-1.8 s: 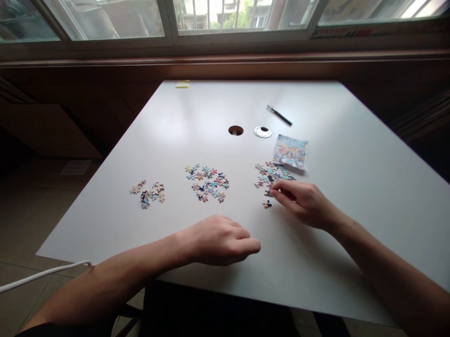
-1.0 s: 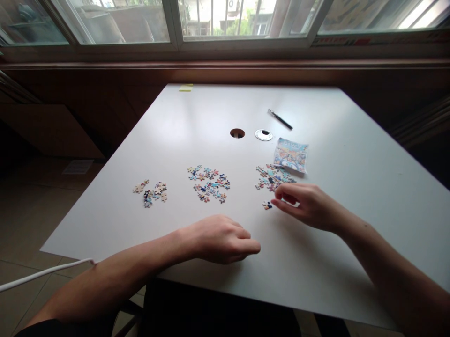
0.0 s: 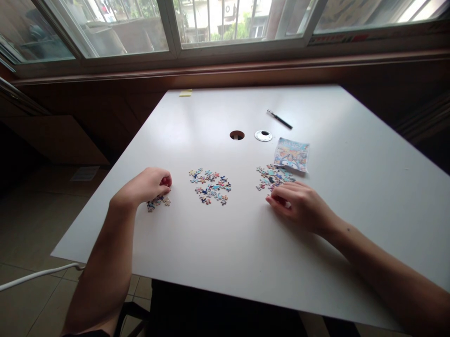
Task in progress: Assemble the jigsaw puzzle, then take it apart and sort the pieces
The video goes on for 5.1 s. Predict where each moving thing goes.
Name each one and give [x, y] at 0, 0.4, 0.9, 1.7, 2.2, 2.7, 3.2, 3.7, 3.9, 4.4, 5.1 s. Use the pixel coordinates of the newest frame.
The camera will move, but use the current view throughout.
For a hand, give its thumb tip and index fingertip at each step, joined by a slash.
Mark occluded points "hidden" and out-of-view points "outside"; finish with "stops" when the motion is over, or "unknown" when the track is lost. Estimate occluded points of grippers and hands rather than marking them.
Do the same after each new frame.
small multicolored puzzle piece: hidden [164, 183] [210, 186] [242, 197] [260, 204] [261, 196] stops
small gray patterned puzzle piece: [169, 185] [172, 184] [173, 183] [175, 182] [175, 182] [175, 182] [175, 182] [179, 180] [199, 181] [260, 225] [261, 214]
left hand: [169, 190]/[169, 189] [176, 182]/[173, 182] [212, 188]/[208, 187] [249, 238]/[247, 249] [246, 236]/[241, 245] [238, 230]/[237, 237] [171, 177]/[172, 177] [177, 182]/[176, 180] [196, 184]/[200, 180] [250, 237]/[256, 235] [244, 227]/[262, 226]
right hand: [271, 199]/[282, 207] [269, 202]/[281, 210] [267, 206]/[279, 214] [256, 237]/[257, 234] [266, 205]/[263, 205] [264, 197]/[263, 197] [266, 197]/[262, 196] [267, 197]/[262, 196] [267, 200]/[262, 198] [258, 235]/[258, 231] [264, 219]/[259, 218]

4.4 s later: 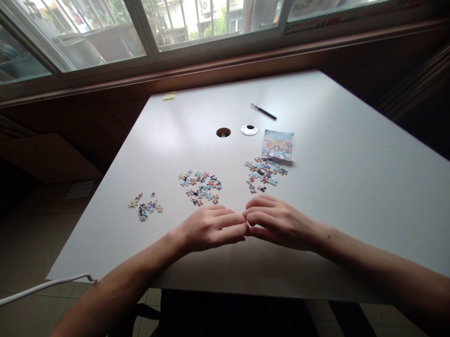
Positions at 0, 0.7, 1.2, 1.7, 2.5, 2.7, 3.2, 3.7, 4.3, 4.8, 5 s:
small gray patterned puzzle piece: [246, 221] [248, 210] [253, 193] [258, 189] hidden hidden hidden hidden [260, 189] stops
small blue patterned puzzle piece: hidden hidden hidden hidden hidden hidden [157, 185] [228, 208] [240, 216] [241, 216] [241, 221]
small tan puzzle piece: hidden hidden hidden hidden hidden hidden hidden [228, 210] [235, 214] [241, 217] [240, 222]
left hand: [241, 233]/[246, 231] [235, 224]/[251, 221] [222, 212]/[234, 212] [178, 183]/[180, 175] [160, 198]/[159, 195] [160, 199]/[160, 197] [159, 185]/[161, 183] [225, 211]/[227, 203] [231, 217]/[242, 219] [241, 229]/[241, 217] [241, 225]/[235, 219]
right hand: [249, 230]/[248, 227] [254, 213]/[249, 213] [260, 194]/[256, 196] [263, 187]/[258, 189] [261, 192]/[256, 192] [261, 192]/[255, 192] [260, 193]/[256, 194] [249, 215]/[249, 211] [251, 218]/[242, 218] [250, 221]/[246, 217] [247, 225]/[246, 220]

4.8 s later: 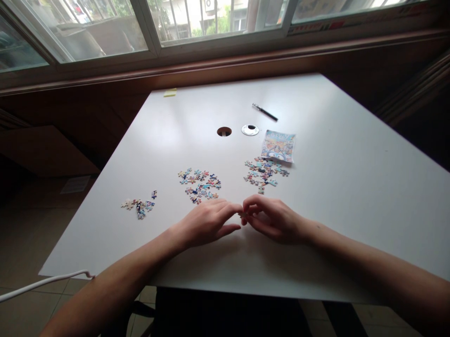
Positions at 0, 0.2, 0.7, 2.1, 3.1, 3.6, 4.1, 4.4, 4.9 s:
small blue patterned puzzle piece: [241, 215] [241, 220] [242, 219] [242, 216] [248, 198] [255, 191] [254, 186] [249, 189] hidden
small tan puzzle piece: [240, 216] [240, 221] [241, 220] [239, 219] [233, 213] [233, 210] [231, 202] stops
left hand: [240, 228]/[240, 216] [241, 224]/[235, 219] [239, 224]/[237, 222] [240, 226]/[241, 214] [222, 213]/[236, 216] [229, 212]/[242, 208] [228, 207]/[233, 199] [229, 206]/[230, 196] [231, 206]/[226, 199]
right hand: [250, 221]/[246, 216] [246, 225]/[246, 220] [245, 221]/[246, 219] [246, 220]/[247, 217] [255, 201]/[252, 203] [259, 191]/[256, 189] [257, 188]/[255, 184] [254, 191]/[253, 187] [260, 187]/[260, 188]

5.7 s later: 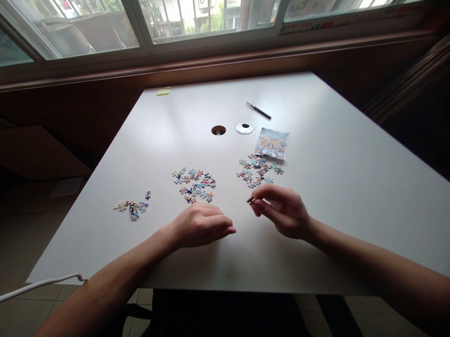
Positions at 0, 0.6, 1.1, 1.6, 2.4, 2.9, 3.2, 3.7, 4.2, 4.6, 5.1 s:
small tan puzzle piece: [250, 200] [253, 192] [246, 189] [250, 190] stops
small dark patterned puzzle piece: hidden hidden hidden hidden hidden [147, 193] [214, 192] [239, 226] [256, 205] [265, 194] [276, 194]
left hand: [232, 233]/[230, 231] [232, 230]/[228, 231] [220, 217]/[218, 218] [152, 181]/[151, 176] [140, 212]/[143, 197] [151, 191]/[150, 192] [206, 194]/[205, 186] [231, 229]/[241, 221] [234, 240]/[245, 243] [225, 230]/[236, 235] [203, 212]/[210, 217]
right hand: [254, 206]/[253, 208] [256, 193]/[262, 198] [251, 194]/[249, 193] [251, 193]/[252, 194] [257, 192]/[255, 191] [257, 193]/[255, 192] [252, 194]/[250, 193] [240, 222]/[241, 222] [242, 244]/[242, 242] [268, 198]/[266, 198] [280, 195]/[281, 195]

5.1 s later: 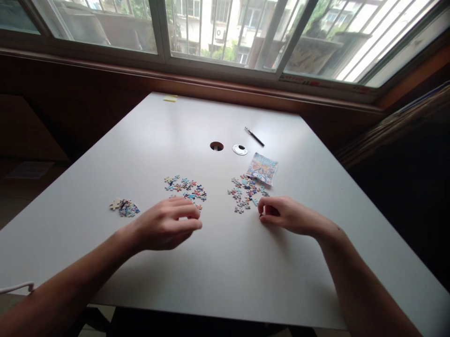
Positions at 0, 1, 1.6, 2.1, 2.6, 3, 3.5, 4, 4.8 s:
small blue-purple puzzle piece: hidden [136, 204] [170, 194] [231, 239] [225, 237] [226, 236] [266, 202] [270, 207] hidden
left hand: [191, 224]/[197, 230] [135, 210]/[137, 207] [171, 197]/[169, 194] [220, 246]/[231, 241] [219, 240]/[230, 233] [218, 237]/[228, 232] [217, 244]/[222, 246] [189, 212]/[194, 213] [136, 207]/[137, 201]
right hand: [264, 218]/[264, 219] [244, 219]/[241, 223] [238, 226]/[236, 223] [228, 242]/[227, 246] [228, 243]/[229, 247] [228, 239]/[228, 244] [269, 204]/[266, 205] [271, 208]/[275, 207] [264, 205]/[272, 208]

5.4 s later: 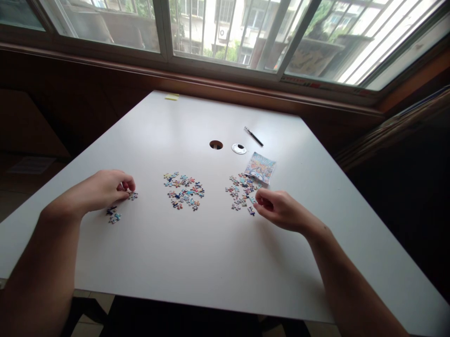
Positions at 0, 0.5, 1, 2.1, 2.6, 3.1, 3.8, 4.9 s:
small dark multicolored puzzle piece: hidden [131, 186] [137, 187] [223, 230] [225, 232] [221, 234] [238, 215] [269, 206]
left hand: [132, 193]/[132, 193] [137, 187]/[132, 186] [141, 186]/[137, 186] [214, 235]/[230, 228] [215, 238]/[230, 228] [214, 237]/[225, 230] [213, 237]/[216, 239] [187, 208]/[187, 211]
right hand: [257, 206]/[264, 208] [257, 207]/[264, 209] [257, 207]/[264, 209] [222, 230]/[225, 236] [223, 234]/[230, 242] [225, 237]/[231, 243] [240, 215]/[238, 219] [270, 206]/[271, 207]

